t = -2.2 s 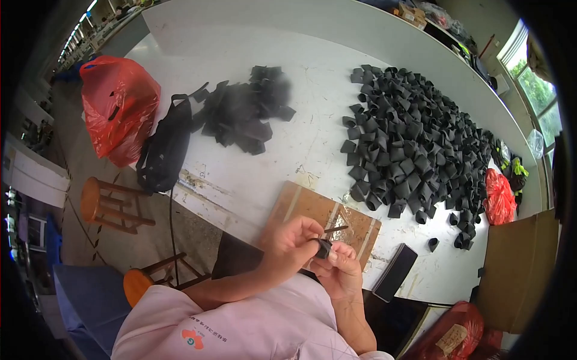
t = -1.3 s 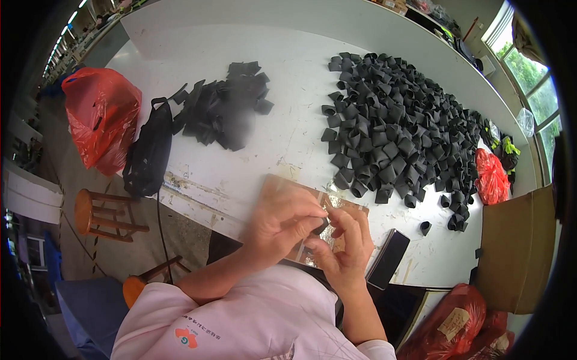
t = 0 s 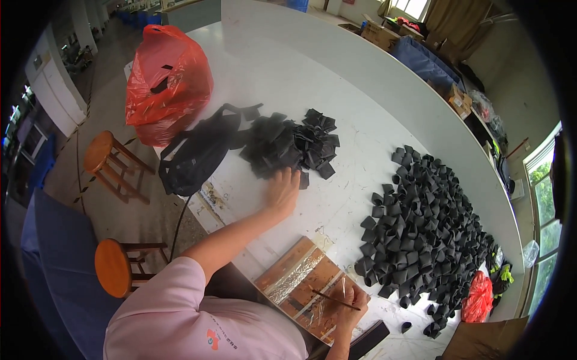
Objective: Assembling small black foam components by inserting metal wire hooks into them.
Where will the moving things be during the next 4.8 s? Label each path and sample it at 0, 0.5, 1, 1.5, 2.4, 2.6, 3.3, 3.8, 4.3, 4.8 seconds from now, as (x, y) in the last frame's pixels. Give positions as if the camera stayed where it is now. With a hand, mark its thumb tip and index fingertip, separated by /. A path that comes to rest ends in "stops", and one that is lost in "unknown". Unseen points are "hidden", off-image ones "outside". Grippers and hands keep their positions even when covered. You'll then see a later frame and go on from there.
bunch of flat black pieces: (281, 167) (283, 169) (290, 203) (287, 207) (294, 224) (295, 238) (303, 248) stops
black fabric sleeve piece: hidden hidden (245, 185) (245, 185) (245, 185) (245, 185) (265, 206) (300, 253) (330, 318) (330, 315)
left hand: (292, 191)/(295, 172) (288, 179)/(292, 177) (292, 225)/(302, 218) (297, 234)/(309, 210) (298, 232)/(308, 230) (299, 261)/(310, 252) (262, 212)/(263, 203) (293, 247)/(297, 244) (314, 298)/(315, 292) (318, 318)/(322, 312)
right hand: (353, 289)/(354, 288) (345, 292)/(345, 291) (346, 290)/(346, 290) (348, 290)/(347, 291) (347, 290)/(347, 291) (347, 289)/(346, 291) (347, 290)/(346, 291) (328, 313)/(329, 312) (321, 317)/(329, 314) (332, 313)/(327, 311)

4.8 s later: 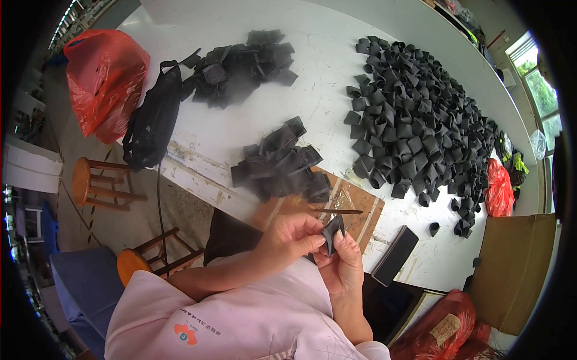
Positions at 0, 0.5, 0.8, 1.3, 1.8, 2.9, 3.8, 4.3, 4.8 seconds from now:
black fabric sleeve piece: (333, 234) (324, 229) (325, 236) (339, 221) (352, 218) hidden hidden hidden hidden
black fabric sleeve piece: hidden hidden hidden hidden hidden (295, 119) (325, 238) (335, 218) (336, 225)
left hand: (323, 242)/(328, 234) (317, 230)/(317, 228) (320, 239)/(325, 230) (322, 205)/(331, 197) (338, 204)/(342, 201) (289, 115)/(287, 113) (318, 245)/(319, 243) (325, 220)/(325, 211) (329, 225)/(329, 218)
right hand: (340, 231)/(335, 230) (323, 235)/(330, 233) (331, 233)/(332, 236) (354, 205)/(344, 215) (330, 224)/(356, 204) (351, 226)/(340, 232) (323, 242)/(329, 231) (345, 220)/(343, 222) (337, 229)/(341, 228)

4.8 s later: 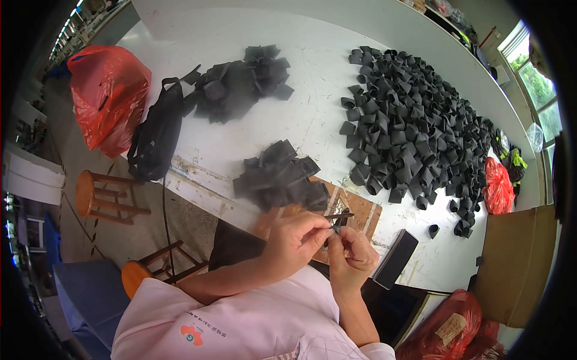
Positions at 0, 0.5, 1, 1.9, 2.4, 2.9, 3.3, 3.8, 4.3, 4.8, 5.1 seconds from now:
black fabric sleeve piece: (334, 230) (325, 237) (332, 226) (336, 223) (347, 217) (445, 161) hidden hidden hidden hidden hidden
black fabric sleeve piece: hidden hidden hidden hidden hidden (263, 161) (259, 178) (306, 229) (308, 230) (310, 233) (308, 235)
left hand: (327, 231)/(326, 224) (314, 233)/(316, 226) (318, 215)/(327, 206) (315, 214)/(316, 212) (336, 216)/(338, 210) (268, 169)/(255, 158) (250, 181)/(245, 181) (292, 230)/(297, 224) (300, 233)/(302, 232) (302, 238)/(305, 235) (304, 236)/(304, 236)
right hand: (334, 235)/(338, 233) (338, 241)/(334, 235) (348, 211)/(336, 222) (342, 232)/(348, 216) (349, 221)/(354, 222) (434, 179)/(411, 171) (305, 240)/(308, 234) (315, 218)/(304, 221) (317, 222)/(309, 226) (318, 227)/(308, 228) (316, 230)/(324, 228)

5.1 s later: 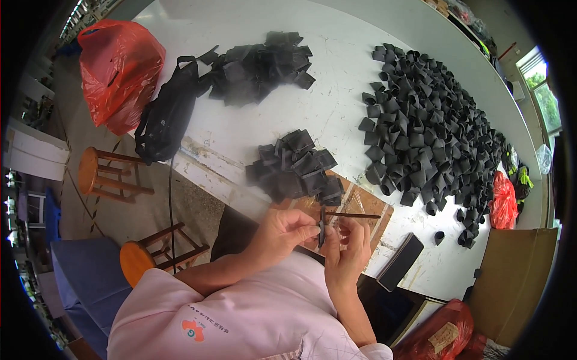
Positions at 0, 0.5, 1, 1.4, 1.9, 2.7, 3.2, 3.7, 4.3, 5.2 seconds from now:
black fabric sleeve piece: (322, 229) (327, 229) (343, 235) (355, 223) (351, 218) (350, 213) (354, 214) (357, 219) hidden hidden
black fabric sleeve piece: hidden hidden hidden hidden hidden hidden hidden hidden (332, 194) (341, 240)
left hand: (318, 230)/(317, 231) (319, 223)/(320, 221) (332, 223)/(336, 214) (348, 214)/(355, 200) (345, 209)/(350, 201) (338, 204)/(340, 202) (346, 220)/(346, 211) (356, 224)/(361, 209) (327, 203)/(332, 193) (325, 238)/(328, 225)
right hand: (330, 226)/(338, 224) (333, 233)/(334, 229) (353, 237)/(350, 239) (369, 212)/(354, 216) (369, 205)/(354, 218) (361, 225)/(366, 216) (353, 228)/(366, 208) (354, 226)/(363, 215) (403, 205)/(383, 210) (349, 229)/(340, 226)

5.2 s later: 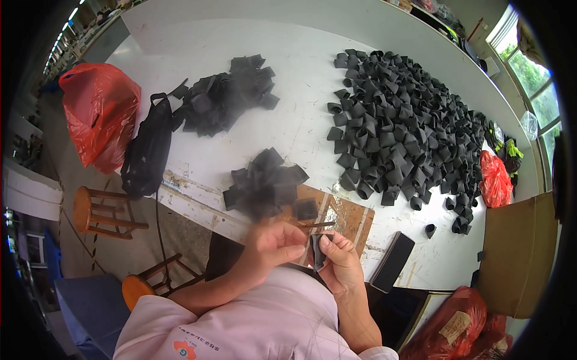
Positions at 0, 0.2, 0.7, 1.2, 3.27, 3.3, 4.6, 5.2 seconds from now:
black fabric sleeve piece: (318, 250) (316, 251) (310, 247) (308, 230) (320, 227) (320, 226) (325, 226) hidden
left hand: (300, 250)/(303, 237) (305, 246)/(306, 243) (296, 246)/(300, 242) (298, 233)/(300, 228) (314, 218)/(318, 210) (314, 215)/(318, 208) (316, 227)/(316, 218) (310, 208)/(308, 196)
right hand: (325, 239)/(316, 236) (323, 240)/(314, 238) (311, 243)/(318, 235) (309, 241)/(311, 234) (330, 217)/(323, 227) (329, 214)/(322, 225) (323, 235)/(330, 222) (369, 213)/(353, 219)

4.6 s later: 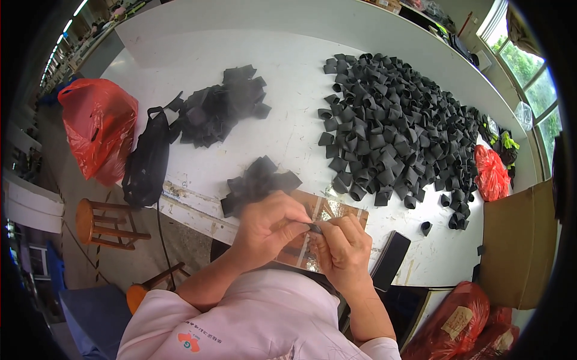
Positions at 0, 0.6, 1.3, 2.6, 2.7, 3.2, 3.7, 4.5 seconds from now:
black fabric sleeve piece: hidden (296, 208) (310, 257) (305, 242) (307, 243) (313, 233) (313, 231) (304, 225)
left hand: (306, 229)/(305, 220) (305, 211)/(302, 201) (294, 252)/(303, 241) (301, 246)/(305, 232) (298, 236)/(299, 226) (300, 225)/(306, 218) (300, 225)/(301, 212) (286, 216)/(288, 218)
right hand: (314, 237)/(320, 224) (359, 213)/(345, 221) (321, 242)/(317, 246) (311, 240)/(312, 240) (317, 243)/(313, 243) (322, 216)/(316, 230) (321, 218)/(315, 230) (320, 233)/(322, 225)

